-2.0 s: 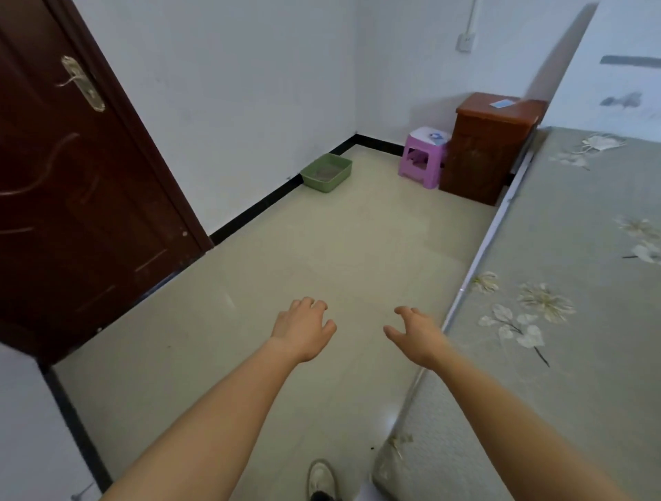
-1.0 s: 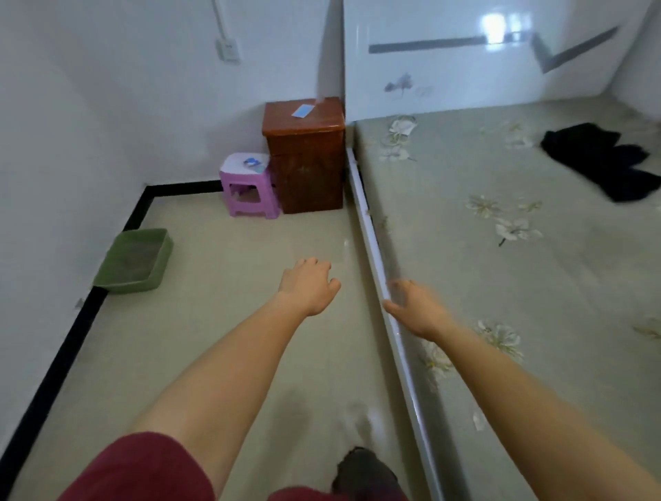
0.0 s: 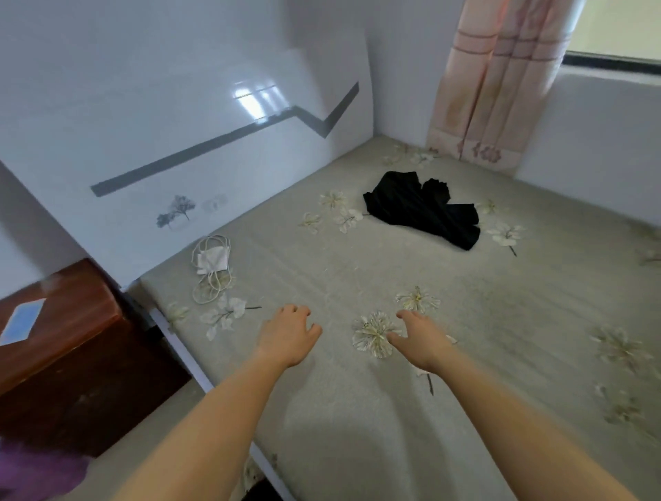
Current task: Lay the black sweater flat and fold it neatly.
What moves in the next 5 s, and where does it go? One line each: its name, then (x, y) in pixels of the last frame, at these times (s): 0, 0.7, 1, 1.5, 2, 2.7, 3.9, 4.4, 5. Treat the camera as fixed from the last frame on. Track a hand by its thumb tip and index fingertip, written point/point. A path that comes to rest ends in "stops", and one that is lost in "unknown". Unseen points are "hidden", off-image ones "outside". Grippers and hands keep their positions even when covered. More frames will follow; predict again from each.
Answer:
black sweater: (420, 210) (420, 210) (420, 210) (420, 210) (396, 239) (333, 299) (367, 223) (330, 269) (332, 268)
left hand: (317, 321)/(307, 308) (329, 252)/(329, 246) (351, 244)/(349, 234) (349, 245)/(350, 236) (352, 246)/(348, 228) (290, 294)/(289, 301) (302, 71)/(288, 75) (314, 113)/(311, 125) (328, 136)/(330, 158)
right hand: (387, 332)/(398, 313) (373, 273)/(388, 268) (381, 269)/(395, 263) (384, 220)/(390, 214) (367, 250)/(369, 254) (316, 299)/(315, 304) (391, 174)/(405, 178) (357, 176)/(343, 185) (364, 133)/(375, 148)

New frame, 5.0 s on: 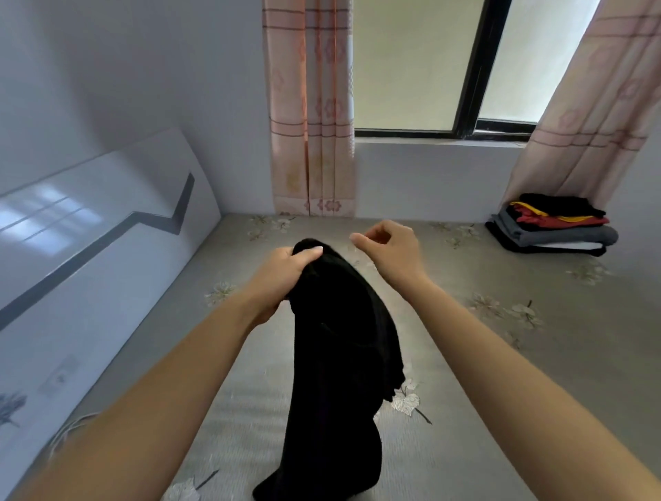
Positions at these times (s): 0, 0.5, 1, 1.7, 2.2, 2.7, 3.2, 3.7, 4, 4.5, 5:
black sweater: (336, 367) (335, 365) (342, 311) (338, 248) (327, 364) (327, 422) (331, 415) (332, 414) (327, 415) (337, 409) (350, 393)
left hand: (325, 248)/(327, 267) (230, 242)/(234, 255) (217, 229)/(210, 245) (239, 205)/(222, 202) (246, 412)/(240, 436) outside outside/(378, 464) outside/(387, 473) outside/(386, 472) outside/(387, 472) outside/(413, 481)
right hand: (349, 234)/(362, 244) (394, 315)/(394, 306) (434, 245)/(446, 242) (450, 219)/(441, 200) (432, 409)/(431, 391) outside (454, 458)/(460, 460) (407, 423)/(399, 409) (415, 400)/(415, 399) (450, 395)/(452, 397) (485, 383)/(482, 388)

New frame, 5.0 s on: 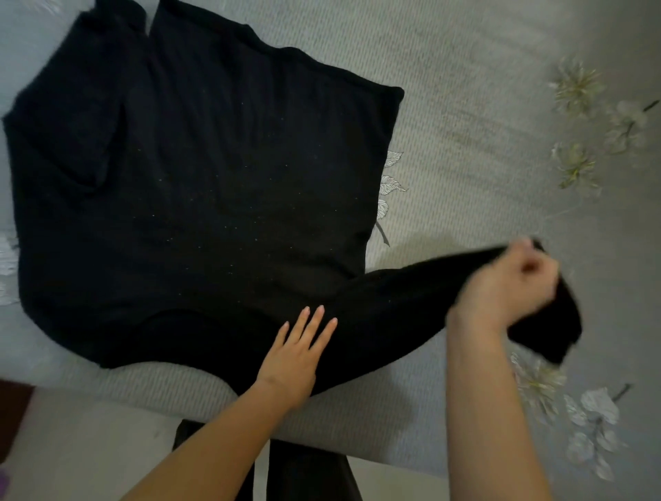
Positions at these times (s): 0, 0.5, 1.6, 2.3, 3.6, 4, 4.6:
black sweater: (222, 196) (223, 207) (220, 208) (193, 196) (171, 184) (211, 211) (209, 211)
left hand: (310, 365)/(330, 314) (267, 344)/(289, 332) (181, 133)/(162, 106) outside (125, 195)/(125, 160) (120, 288)/(147, 248) (128, 276)/(157, 250)
right hand: (524, 243)/(514, 254) (289, 271)/(298, 234) (233, 264)/(257, 229) (111, 238)/(122, 185) (204, 191)/(201, 179) (218, 172)/(260, 185) (275, 205)/(273, 196)

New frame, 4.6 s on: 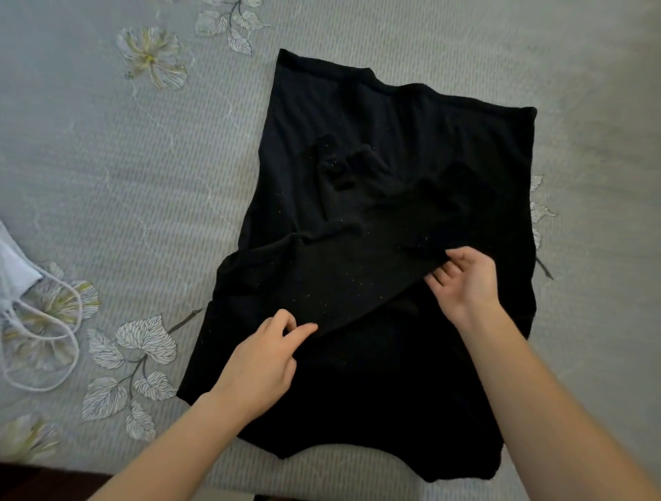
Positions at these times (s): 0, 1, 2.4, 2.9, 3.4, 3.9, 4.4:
black sweater: (377, 269) (381, 279) (382, 322) (371, 284) (372, 278) stops
left hand: (293, 351)/(315, 317) (280, 450)/(299, 386) (304, 235)/(281, 241) (304, 159)/(295, 146) (350, 252)/(333, 214) (363, 328)/(347, 284) (403, 342)/(370, 296)
right hand: (441, 253)/(436, 242) (431, 439)/(431, 367) (517, 274)/(523, 276) (482, 208)/(497, 201) (439, 244)/(467, 214) (439, 327)/(447, 289) (509, 320)/(544, 308)

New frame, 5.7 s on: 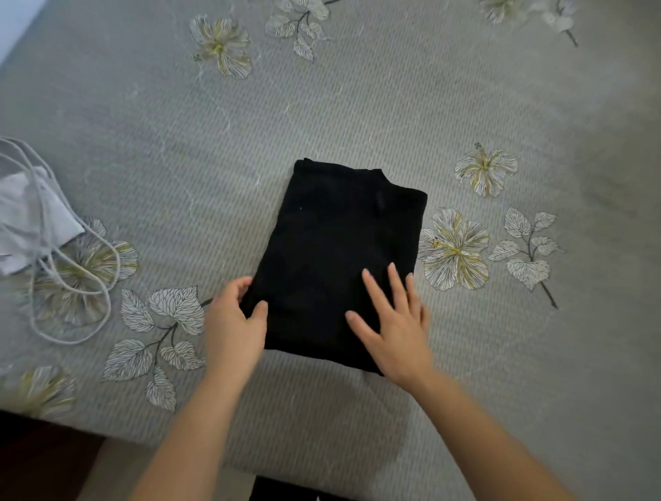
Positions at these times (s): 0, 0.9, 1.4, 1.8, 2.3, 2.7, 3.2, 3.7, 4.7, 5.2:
black sweater: (338, 263) (361, 316) (360, 319) (463, 457) outside outside outside outside outside outside
left hand: (264, 299)/(252, 276) (396, 280)/(398, 228) (320, 274)/(286, 238) (419, 436)/(410, 409) outside outside outside outside outside outside
right hand: (348, 311)/(365, 267) (422, 317)/(437, 293) (405, 366)/(418, 359) outside/(610, 488) outside outside outside outside outside outside

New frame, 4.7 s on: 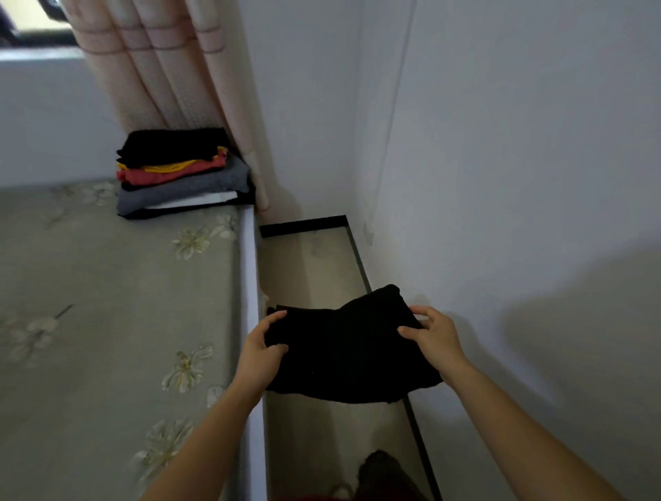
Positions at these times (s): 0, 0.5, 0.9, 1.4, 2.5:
black sweater: (349, 349) (315, 214) (259, 154) (169, 112) (173, 143)
left hand: (283, 348)/(289, 310) (269, 218)/(272, 199) (213, 150)/(216, 136) (121, 101)/(125, 86) (158, 145)/(144, 139)
right hand: (397, 329)/(403, 309) (342, 192)/(345, 184) (285, 136)/(287, 131) (205, 104)/(207, 99) (190, 149)/(191, 137)

